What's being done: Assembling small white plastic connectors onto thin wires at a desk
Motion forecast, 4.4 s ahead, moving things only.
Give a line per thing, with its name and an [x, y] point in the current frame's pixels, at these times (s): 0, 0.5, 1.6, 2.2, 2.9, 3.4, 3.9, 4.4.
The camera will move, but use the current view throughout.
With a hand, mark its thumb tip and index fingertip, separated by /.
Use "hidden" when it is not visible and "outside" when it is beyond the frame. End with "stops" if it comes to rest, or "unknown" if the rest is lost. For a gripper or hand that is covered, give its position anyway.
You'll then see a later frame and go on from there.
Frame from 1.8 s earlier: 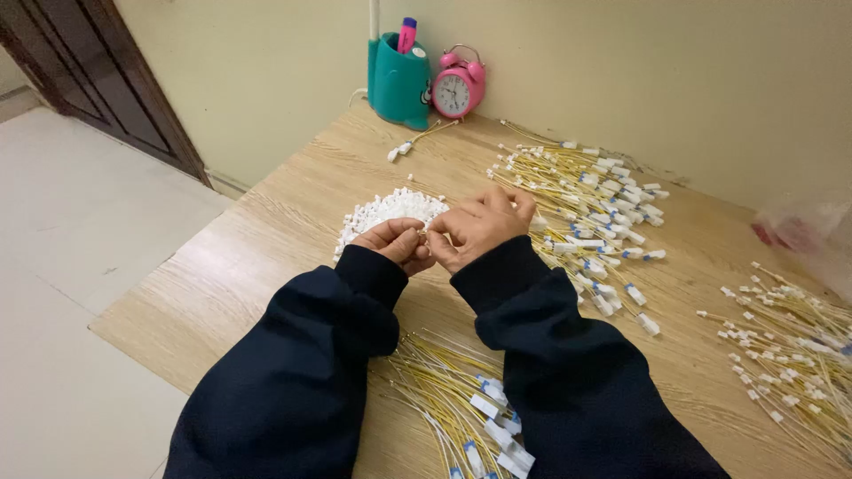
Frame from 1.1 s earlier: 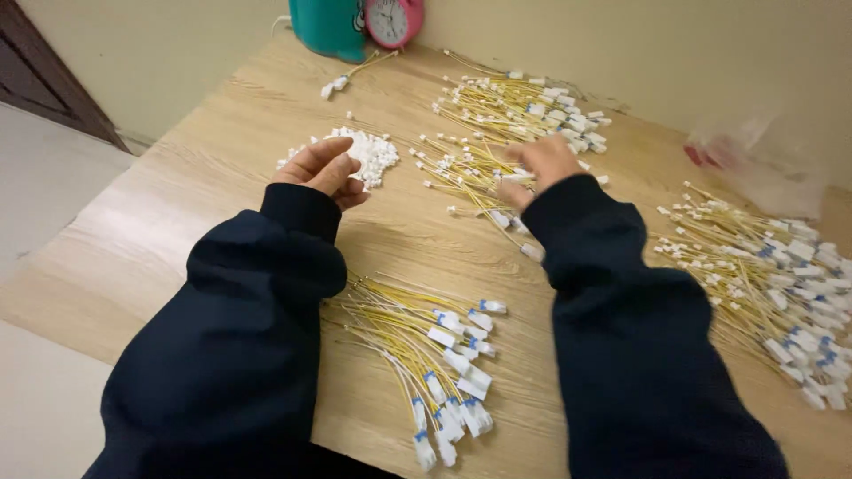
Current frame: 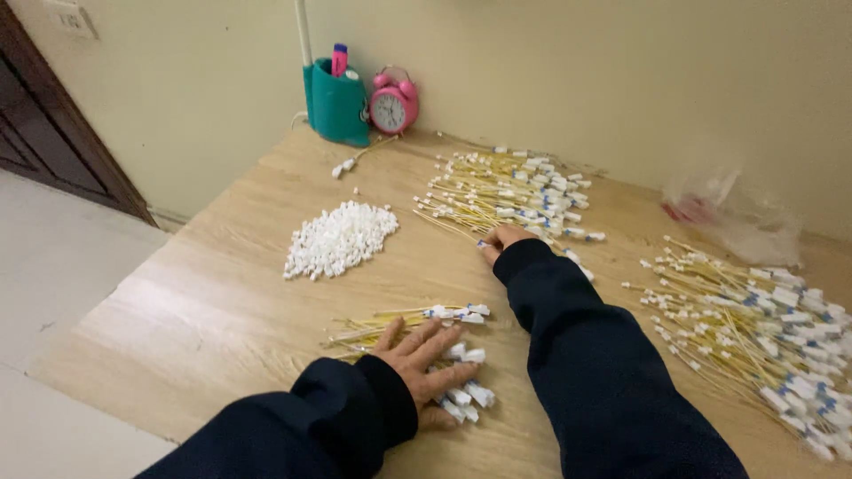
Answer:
yellow and white wire with plug: [455, 232] [451, 215] [418, 238] [413, 244] [416, 257] [438, 244] [438, 243] [425, 242]
left hand: [456, 426]/[474, 367] [388, 228]/[364, 188] [362, 225]/[365, 233] [373, 231]/[379, 236] [403, 252]/[400, 241] [352, 190]/[350, 174] [360, 188]/[357, 185] [417, 245]/[415, 239]
right hand: [482, 247]/[488, 245] [482, 229]/[481, 223] [465, 250]/[456, 241] [452, 255]/[445, 244] [412, 255]/[413, 264] [437, 243]/[435, 249] [438, 239]/[437, 249] [426, 238]/[423, 242]

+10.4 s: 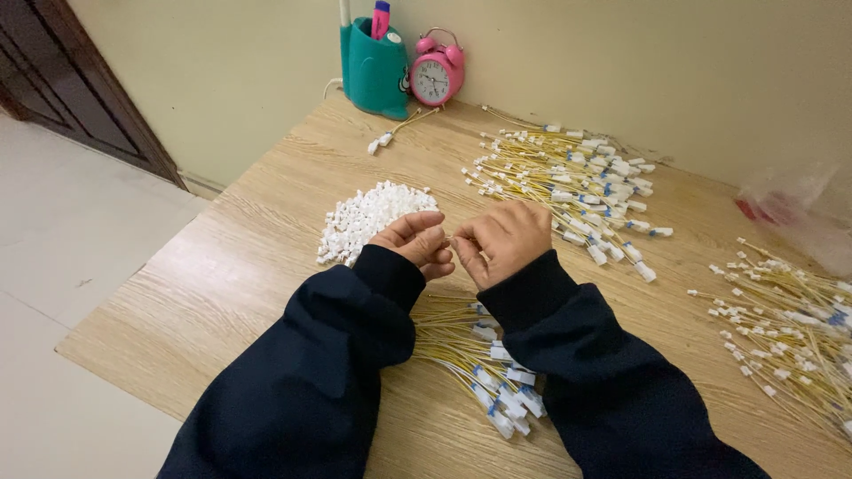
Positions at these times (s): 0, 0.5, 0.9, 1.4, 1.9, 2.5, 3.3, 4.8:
yellow and white wire with plug: [469, 247] [512, 243] [507, 237] stops
small white plastic connector: [447, 241] [474, 229] stops
yellow and white wire with plug: hidden [466, 302] [449, 304] [453, 209] [418, 227] [396, 235] [514, 211] [519, 206]
left hand: [442, 233]/[442, 222] [438, 251]/[435, 233] [434, 258]/[441, 247] [417, 215]/[388, 186] [448, 232]/[447, 244] [429, 222]/[426, 231] [401, 173]/[400, 161] [434, 180]/[428, 178]
right hand: [453, 237]/[460, 237] [511, 239]/[519, 223] [483, 314]/[483, 296] [490, 240]/[500, 221] [462, 252]/[467, 238] [489, 260]/[491, 221] [503, 206]/[506, 222] [502, 217]/[499, 220]

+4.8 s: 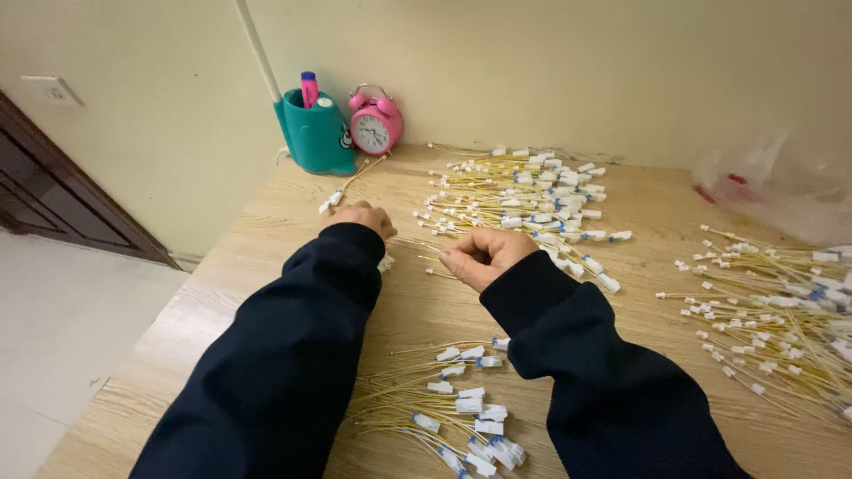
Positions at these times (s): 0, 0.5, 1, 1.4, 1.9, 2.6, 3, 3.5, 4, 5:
yellow and white wire with plug: [446, 251] [433, 260] [426, 272] [428, 273] [431, 274] [430, 273] [427, 274] [427, 274] [440, 274] [422, 274]
small white plastic connector: hidden [396, 255] [404, 264] [408, 268] [411, 269] [412, 269] [414, 272] [411, 269] [417, 268] [404, 267]
left hand: [392, 223]/[388, 222] [391, 247]/[403, 244] [394, 255]/[408, 253] [398, 261]/[410, 252] [400, 264]/[408, 252] [400, 265]/[405, 253] [404, 266]/[408, 254] [401, 265]/[408, 253] [408, 269]/[411, 259] [393, 266]/[394, 253]
right hand: [447, 256]/[447, 259] [440, 261]/[440, 269] [433, 272]/[431, 276] [431, 271]/[430, 281] [434, 269]/[434, 280] [433, 271]/[435, 282] [427, 280]/[430, 287] [426, 276]/[426, 278] [426, 276]/[425, 278] [404, 287]/[404, 283]

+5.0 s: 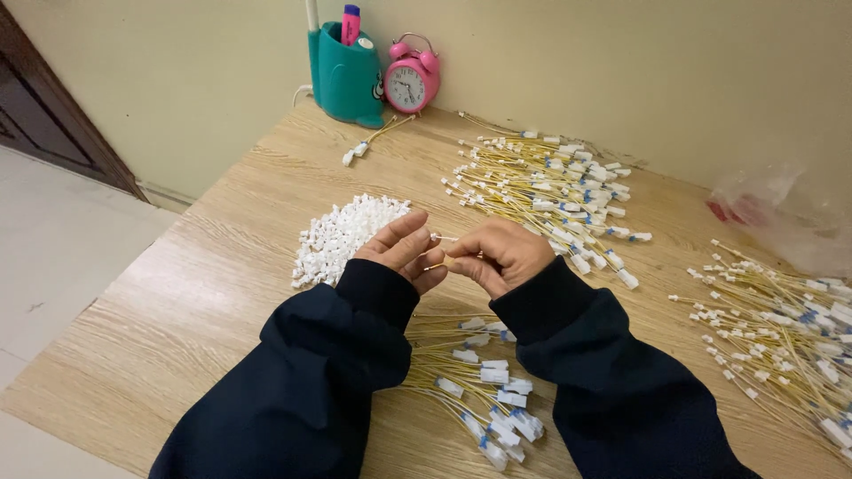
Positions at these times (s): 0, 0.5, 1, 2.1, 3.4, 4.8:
yellow and white wire with plug: [459, 246] [461, 241] [462, 244] [517, 259] hidden hidden
small white plastic connector: [434, 237] [437, 238] [440, 241] [482, 245] hidden hidden
yellow and white wire with plug: hidden hidden hidden [480, 320] [462, 243] [470, 251]
left hand: [426, 234]/[424, 221] [427, 236]/[425, 222] [430, 238]/[428, 226] [457, 264]/[451, 235] [481, 246]/[469, 243] [373, 224]/[371, 195]
right hand: [448, 257]/[448, 252] [458, 243]/[456, 246] [463, 242]/[467, 248] [518, 245]/[524, 220] [510, 267]/[508, 251] [466, 249]/[471, 249]

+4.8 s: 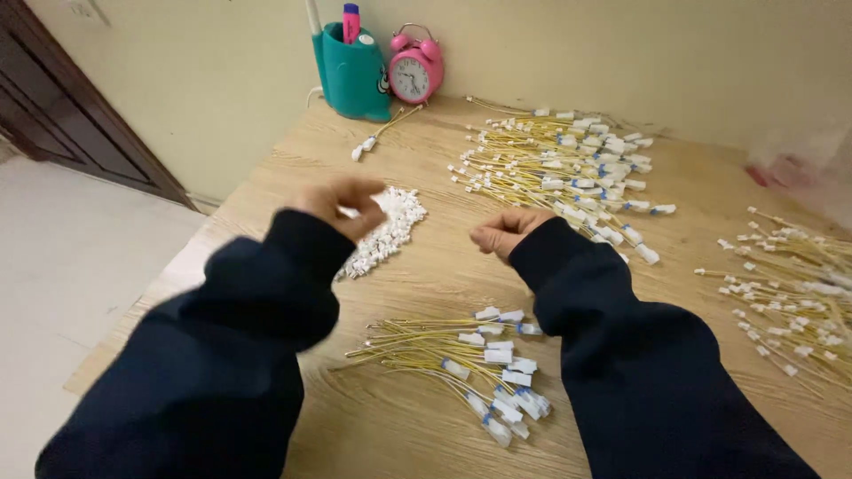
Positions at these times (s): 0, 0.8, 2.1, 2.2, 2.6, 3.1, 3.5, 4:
yellow and white wire with plug: [477, 234] [481, 216] [460, 242] [460, 243] [458, 245] [459, 250] [462, 249] [453, 244]
left hand: [381, 214]/[378, 186] [426, 208]/[423, 205] [429, 239]/[441, 230] [430, 240]/[440, 232] [430, 242]/[442, 235] [434, 246]/[438, 228] stops
right hand: [472, 233]/[478, 233] [477, 219]/[484, 226] [461, 244]/[463, 245] [462, 244]/[463, 246] [462, 245]/[463, 247] [458, 247]/[459, 247] [460, 250]/[461, 250] [458, 245]/[456, 240]

